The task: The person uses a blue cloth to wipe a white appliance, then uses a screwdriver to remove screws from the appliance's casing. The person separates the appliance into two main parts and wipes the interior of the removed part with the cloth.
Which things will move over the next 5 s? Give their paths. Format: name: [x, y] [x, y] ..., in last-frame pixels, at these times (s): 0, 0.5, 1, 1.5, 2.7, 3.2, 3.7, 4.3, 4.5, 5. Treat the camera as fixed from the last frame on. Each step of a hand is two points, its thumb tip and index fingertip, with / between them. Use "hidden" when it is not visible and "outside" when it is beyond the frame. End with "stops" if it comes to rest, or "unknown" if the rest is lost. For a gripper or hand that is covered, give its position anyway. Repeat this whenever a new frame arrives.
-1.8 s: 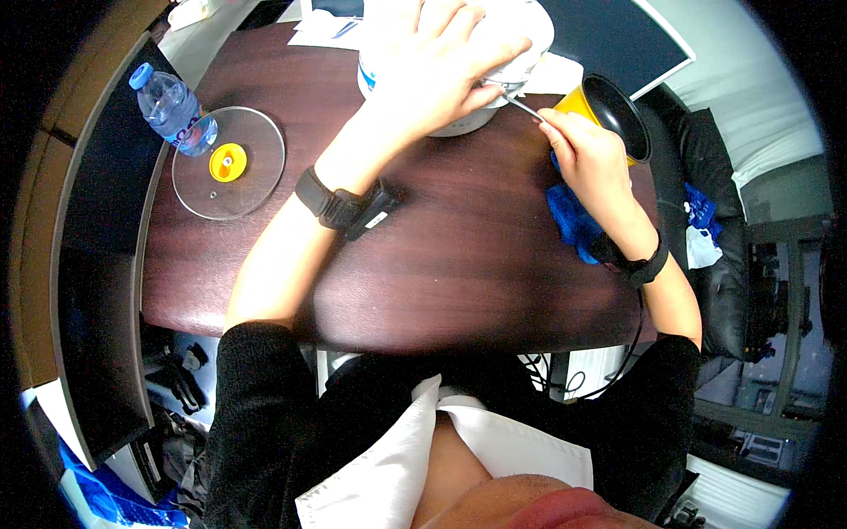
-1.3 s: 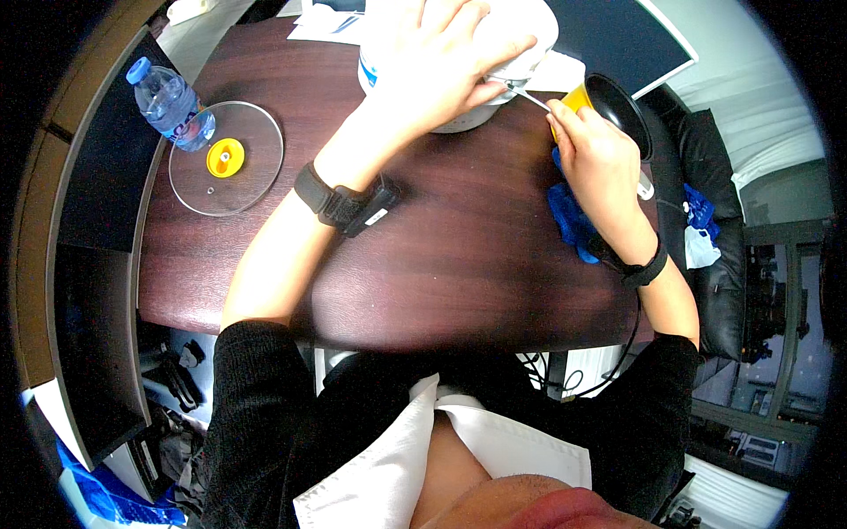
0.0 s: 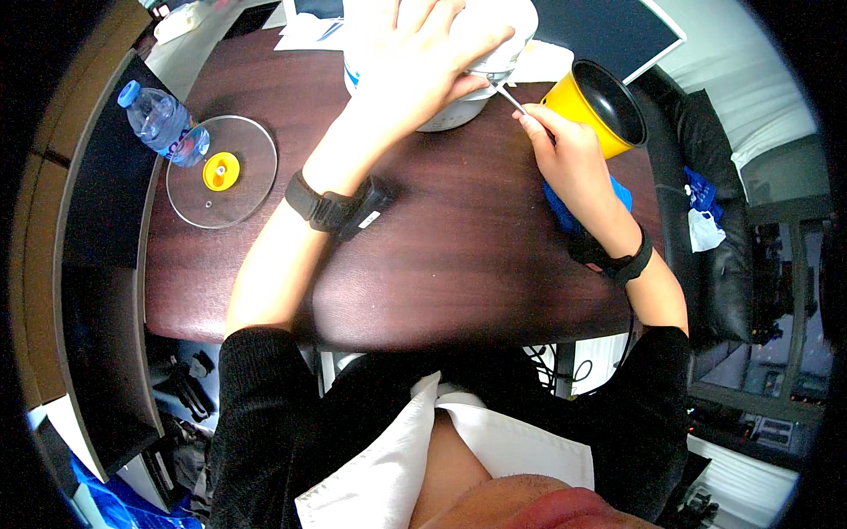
grey-handled screwdriver: [548, 142] [541, 147] [505, 165] [546, 150] [495, 169] [539, 153] [551, 141] [548, 136] [548, 137] [538, 146]
right hand: [523, 117]/[521, 113] [514, 114]/[506, 125] [500, 127]/[475, 135] [519, 116]/[517, 122] [501, 114]/[478, 123] [520, 120]/[510, 125] [528, 113]/[526, 119] [523, 112]/[521, 115] [523, 112]/[520, 117] [513, 112]/[504, 127]

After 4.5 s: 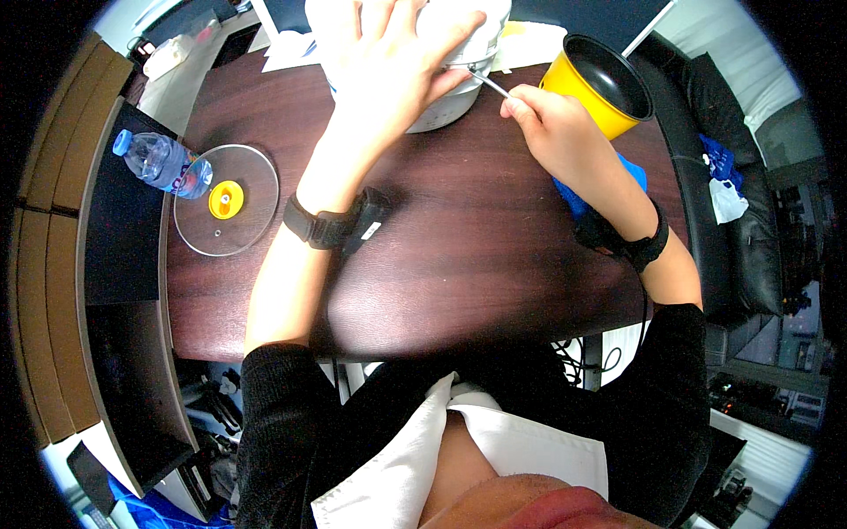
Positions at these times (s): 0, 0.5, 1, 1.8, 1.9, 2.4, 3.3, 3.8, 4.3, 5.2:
grey-handled screwdriver: [543, 124] [534, 135] [502, 160] [519, 144] [510, 151] [538, 139] [528, 137] [509, 154] [534, 132] [538, 126]
right hand: [512, 101]/[511, 106] [502, 103]/[496, 119] [486, 122]/[473, 140] [492, 106]/[481, 129] [490, 105]/[474, 126] [510, 113]/[503, 126] [498, 104]/[490, 122] [492, 114]/[482, 135] [503, 101]/[507, 111] [504, 101]/[507, 106]

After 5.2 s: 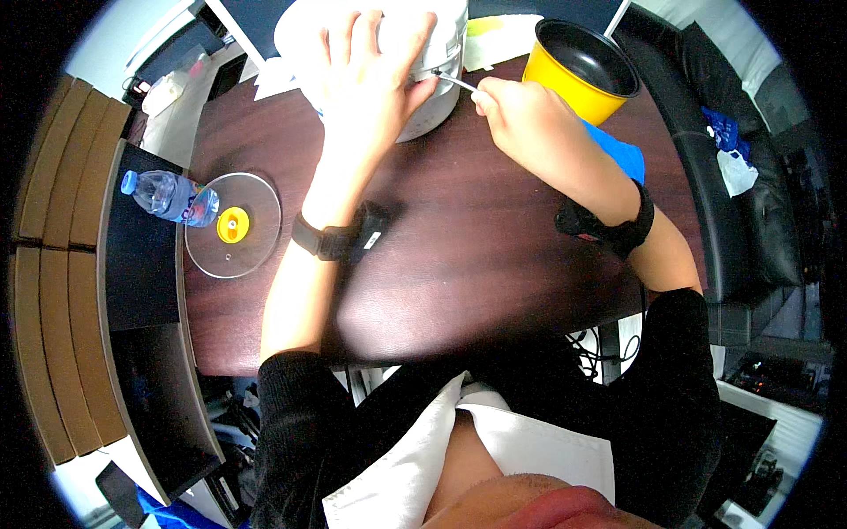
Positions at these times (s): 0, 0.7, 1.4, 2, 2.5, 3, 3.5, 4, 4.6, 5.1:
grey-handled screwdriver: [516, 118] [508, 133] [507, 125] [513, 128] [522, 94] [521, 97] [522, 100] [531, 95] [519, 97] [543, 134]
left hand: [424, 79]/[430, 14] [424, 74]/[432, 14] [427, 74]/[431, 13] [428, 72]/[437, 15] [424, 76]/[426, 12] [425, 77]/[425, 7] [428, 78]/[425, 8] [431, 58]/outside [427, 66]/outside [433, 96]/[434, 7]
right hand: [477, 98]/[483, 102] [473, 102]/[473, 119] [465, 94]/[476, 117] [456, 97]/[488, 122] [455, 82]/[503, 97] [456, 80]/[499, 99] [458, 84]/[502, 96] [460, 67]/[501, 81] [454, 63]/[499, 98] [477, 105]/[528, 131]

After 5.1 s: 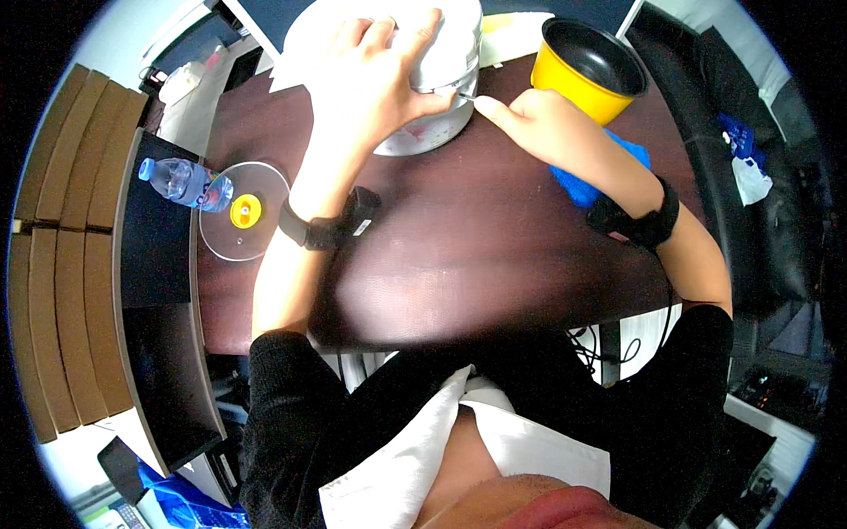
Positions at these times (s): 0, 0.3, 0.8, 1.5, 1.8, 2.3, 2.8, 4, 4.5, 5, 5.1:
grey-handled screwdriver: [540, 131] [579, 182] [592, 197] [563, 223] [593, 189] [596, 188] [596, 188] [563, 200] [548, 213] [561, 204] [585, 196]
white rice cooker: [384, 67] [416, 103] [443, 111] stops
left hand: [434, 94]/[431, 9] [463, 152]/[478, 51] [481, 157]/[498, 61] [489, 152]/[503, 60] [498, 146]/[507, 59] [503, 148]/[505, 60] [503, 151]/[505, 63] [484, 152]/[486, 66] [419, 83]/[412, 7] [438, 100]/[420, 17] [446, 112]/[439, 20]
right hand: [475, 103]/[527, 128] [520, 159]/[562, 187] [534, 170]/[579, 198] [529, 158]/[562, 227] [536, 165]/[577, 190] [535, 162]/[579, 187] [536, 165]/[579, 190] [516, 172]/[521, 185] [507, 154]/[540, 216] [515, 160]/[550, 209] [525, 166]/[551, 197]

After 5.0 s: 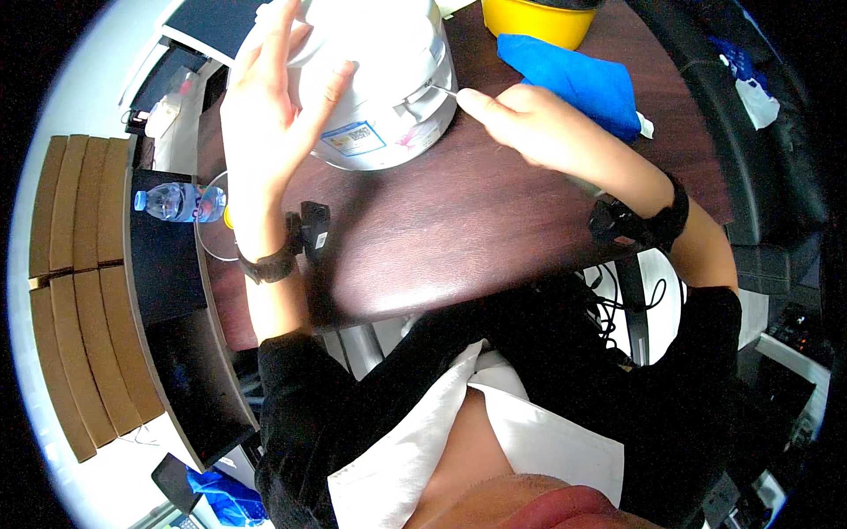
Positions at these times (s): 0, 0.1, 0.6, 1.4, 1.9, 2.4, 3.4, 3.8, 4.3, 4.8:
grey-handled screwdriver: [524, 132] [549, 118] [538, 112] [546, 115] [511, 137] [547, 124] [510, 125] [527, 118] [529, 100] [530, 98]
white rice cooker: [349, 69] [351, 69] [355, 67] [361, 64] [359, 66] [343, 78] [340, 84] [332, 88] [339, 77] [336, 65]
left hand: [348, 61]/outside [361, 70]/outside [414, 104]/[390, 4] [420, 97]/[378, 8] [419, 93]/[385, 6] [344, 100]/[302, 26] [333, 21]/outside [344, 4]/outside outside [398, 18]/outside
right hand: [459, 98]/[516, 141] [467, 100]/[516, 129] [461, 104]/[507, 115] [458, 105]/[501, 116] [441, 100]/[499, 145] [471, 110]/[523, 130] [419, 123]/[475, 131] [431, 111]/[490, 117] [447, 77]/[506, 102] [451, 73]/[514, 105]

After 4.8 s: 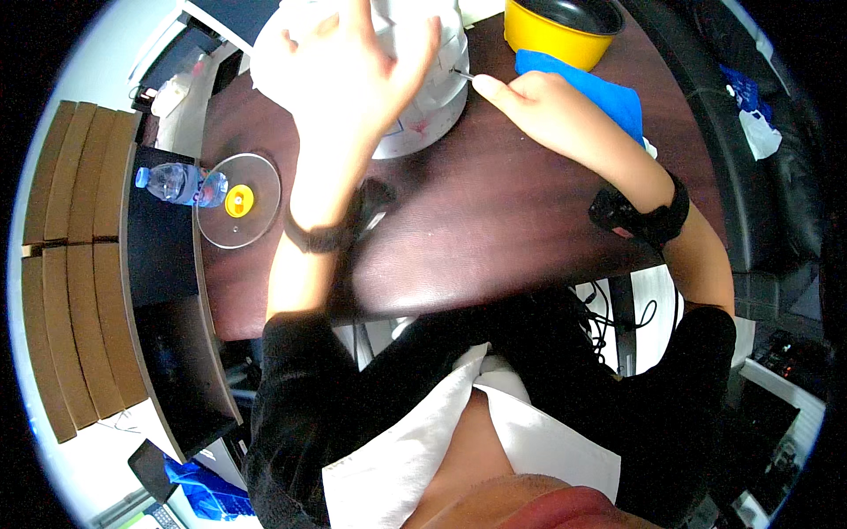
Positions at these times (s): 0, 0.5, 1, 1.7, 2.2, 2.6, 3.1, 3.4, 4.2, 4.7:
grey-handled screwdriver: [543, 115] [547, 108] [550, 107] [553, 107] [555, 106] [529, 123] [505, 146] [544, 118] [544, 97] [525, 123]
left hand: [429, 24]/outside [434, 89]/[395, 11] [428, 85]/[398, 12] [425, 82]/[390, 10] [433, 79]/[394, 9] [428, 83]/[393, 15] [436, 81]/[408, 12] [431, 79]/[407, 10] [436, 77]/[410, 12] [437, 75]/[411, 10]
right hand: [470, 84]/[527, 120] [471, 90]/[524, 110] [475, 85]/[532, 114] [474, 90]/[530, 113] [475, 90]/[524, 108] [462, 84]/[511, 121] [463, 78]/[515, 132] [471, 88]/[518, 119] [464, 81]/[521, 99] [460, 66]/[525, 111]

